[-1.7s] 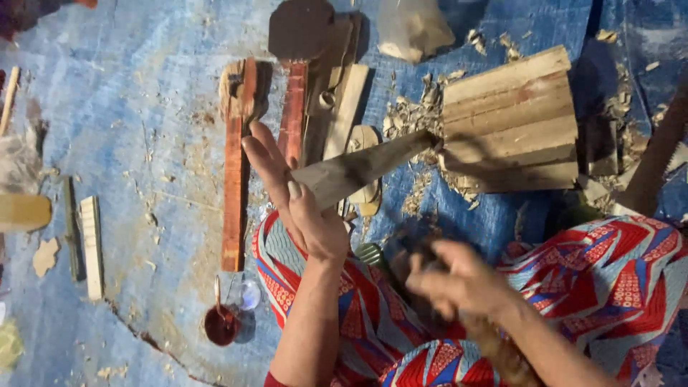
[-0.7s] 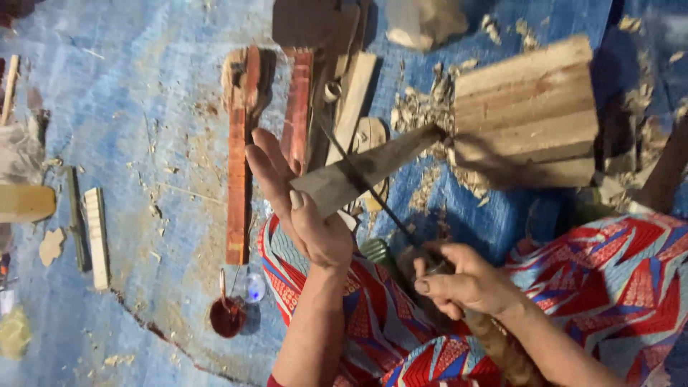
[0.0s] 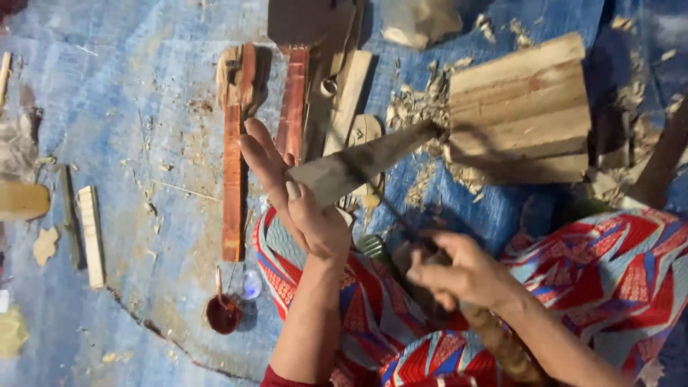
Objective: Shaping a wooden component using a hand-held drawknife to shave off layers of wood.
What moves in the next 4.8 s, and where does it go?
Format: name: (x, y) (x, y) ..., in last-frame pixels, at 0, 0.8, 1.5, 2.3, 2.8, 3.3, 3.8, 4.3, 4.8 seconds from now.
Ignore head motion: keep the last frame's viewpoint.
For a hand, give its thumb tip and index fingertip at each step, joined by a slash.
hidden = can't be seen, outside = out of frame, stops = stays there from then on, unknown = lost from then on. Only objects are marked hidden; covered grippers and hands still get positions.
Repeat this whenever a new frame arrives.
long pale wooden plank: (360, 163) (354, 167) (351, 165) (349, 164) (343, 166) (344, 168) (349, 160) (351, 165) (353, 165)
hooked knife with long wooden handle: (430, 258) (427, 257) (451, 244) (430, 257) (432, 255) (462, 237) (427, 250) (447, 249) (436, 255)
left hand: (305, 187)/(246, 137) (293, 194)/(242, 150) (303, 191)/(247, 142) (299, 195)/(241, 149) (288, 195)/(233, 150) (289, 194)/(239, 147) (295, 187)/(238, 138) (302, 192)/(250, 143) (304, 195)/(254, 147)
right hand: (415, 276)/(419, 274) (412, 277)/(416, 272) (440, 254)/(436, 247) (424, 274)/(417, 268) (420, 275)/(417, 264) (451, 240)/(452, 236) (415, 269)/(412, 260) (429, 259)/(431, 258) (418, 275)/(416, 263)

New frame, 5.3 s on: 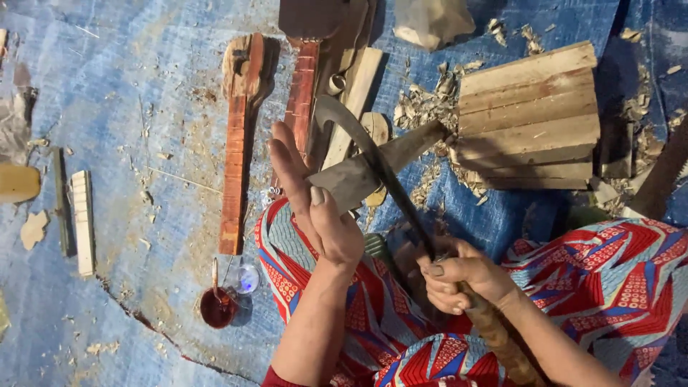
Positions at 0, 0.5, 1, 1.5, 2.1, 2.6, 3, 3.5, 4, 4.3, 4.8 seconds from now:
long pale wooden plank: (372, 169) (371, 167) (369, 169) (372, 165) (379, 171) (379, 163) (371, 157) (346, 166) (279, 183) (417, 187) (469, 220)
hooked knife with long wooden handle: (439, 263) (439, 259) (441, 269) (451, 253) (445, 260) (456, 270) (432, 272) (479, 220) (550, 213) (510, 249) (510, 249)
left hand: (322, 190)/(277, 140) (317, 186)/(272, 135) (307, 183)/(255, 134) (307, 174)/(258, 128) (320, 188)/(277, 136) (330, 207)/(272, 151) (317, 195)/(254, 142) (321, 159)/(231, 151) (147, 214)/(128, 192) (184, 204)/(188, 185) (367, 208)/(379, 212)
right hand: (434, 272)/(425, 268) (426, 275)/(424, 266) (422, 286)/(425, 282) (434, 260)/(437, 262) (428, 271)/(429, 265) (442, 287)/(437, 280) (427, 310)/(428, 294) (460, 232)/(470, 223) (539, 214)/(567, 194) (626, 216)/(580, 185) (646, 260)/(628, 205)

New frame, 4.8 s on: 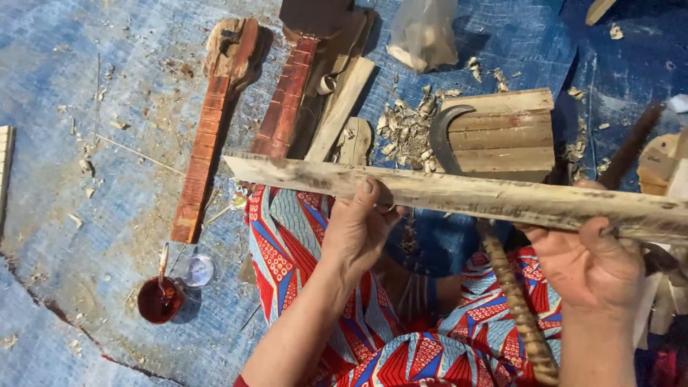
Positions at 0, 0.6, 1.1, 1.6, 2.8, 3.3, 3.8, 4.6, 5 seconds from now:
long pale wooden plank: (462, 197) (329, 178) (236, 152) (239, 119) (265, 123) (274, 125) (268, 116) (297, 102) (302, 111)
hooked knife with long wooden handle: (486, 229) (471, 228) (443, 257) (437, 236) stops
block of stacked wooden slats: (498, 140) (498, 140) (498, 140) (493, 139) (510, 148) (516, 151) (499, 144) (470, 135) (458, 119)
left hand: (368, 183)/(375, 190) (287, 169)/(302, 153) (244, 138)/(226, 117) (277, 114)/(262, 95) (278, 115)/(262, 95) (286, 120)/(265, 97) (292, 114)/(280, 95) (324, 105)/(310, 83) (317, 105)/(303, 85)
right hand: (599, 226)/(585, 187) (480, 224)/(475, 207) (440, 264)/(444, 249) (532, 157)/(536, 176) (545, 191)/(548, 202) (553, 197)/(539, 201) (525, 171)/(521, 184) (480, 174)/(493, 180) (468, 165)/(482, 164)

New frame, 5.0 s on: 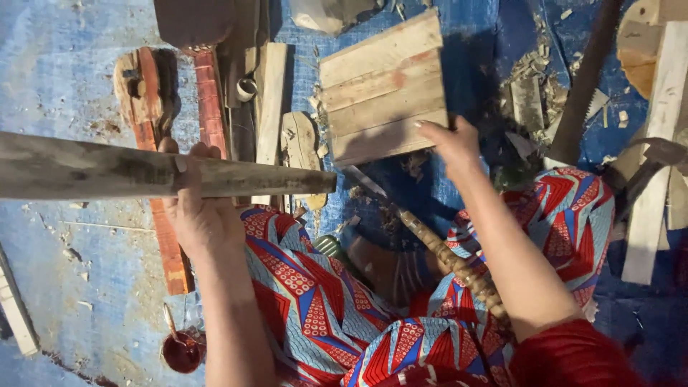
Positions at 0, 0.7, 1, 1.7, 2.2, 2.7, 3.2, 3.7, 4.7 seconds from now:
long pale wooden plank: (172, 175) (142, 190) (131, 192) (124, 188) (126, 180) (135, 183) (134, 193) (66, 189) (183, 129)
hooked knife with long wooden handle: (406, 217) (391, 221) (489, 148) (509, 142) (509, 142) (509, 142) (509, 142) (513, 138) (375, 261)
block of stacked wooden slats: (385, 88) (409, 95) (409, 95) (410, 89) (391, 96) stops
left hand: (183, 164)/(163, 145) (182, 175)/(160, 156) (169, 178)/(146, 155) (171, 173)/(157, 155) (180, 166)/(172, 159) (181, 171)/(166, 155) (170, 180)/(154, 159) (54, 181)/(12, 136) outside
right hand: (420, 129)/(439, 119) (393, 237)/(394, 213) (481, 167)/(499, 135) (458, 113)/(463, 124) (452, 110)/(455, 122) (448, 112)/(450, 123) (442, 125)/(466, 118) (504, 149)/(516, 123) (373, 298)/(372, 284)

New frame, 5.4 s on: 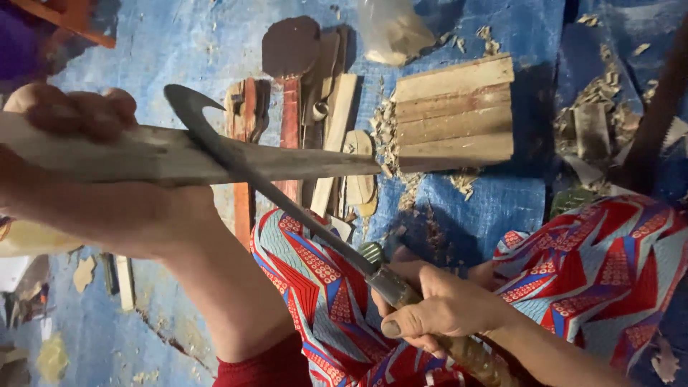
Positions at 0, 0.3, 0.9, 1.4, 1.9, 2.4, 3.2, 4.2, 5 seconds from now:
long pale wooden plank: (204, 158) (233, 170) (280, 183) (268, 190) (268, 193) (259, 192) (256, 192) (247, 194) (245, 194)
hooked knife with long wooden handle: (392, 288) (391, 272) (417, 264) (391, 263) (406, 265) (395, 271) (396, 276) (396, 259) (392, 269)
left hand: outside/(42, 125) (120, 139)/(94, 123) (175, 187)/(218, 182) (156, 215)/(202, 198) (158, 213)/(199, 202) (159, 210)/(200, 203) (159, 211)/(198, 200) (145, 217)/(190, 204) (146, 215)/(184, 203)
right hand: (389, 331)/(394, 318) (395, 309)/(394, 298) (409, 278)/(426, 286) (392, 290)/(397, 286) (404, 287)/(405, 282) (402, 298)/(401, 295) (399, 301)/(400, 299) (400, 281)/(405, 279) (401, 299)/(398, 295)

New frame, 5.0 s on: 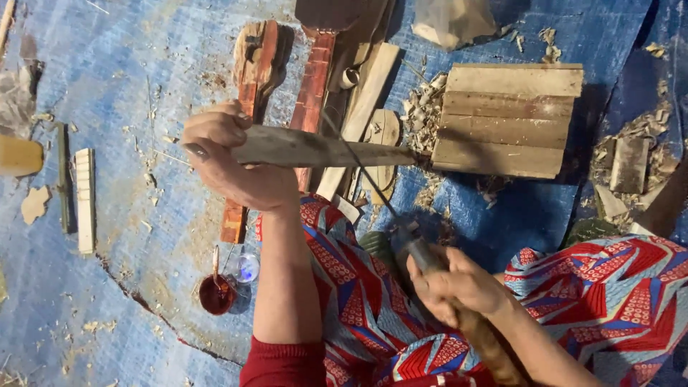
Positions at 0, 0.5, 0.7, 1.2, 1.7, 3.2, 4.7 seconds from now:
long pale wooden plank: (303, 149) (304, 149) (306, 155) (309, 152) (312, 151) (316, 145) (320, 145)
left hand: (194, 152)/(233, 146) (198, 148)/(241, 137) (203, 153)/(246, 147) (207, 149)/(251, 138) (210, 146)/(256, 140) (212, 141)/(259, 135) (224, 138)/(269, 135)
right hand: (425, 286)/(419, 281) (413, 268)/(422, 272) (419, 261)/(433, 273) (413, 276)/(422, 280) (422, 259)/(432, 267) (427, 275)/(434, 281) (420, 278)/(422, 268)

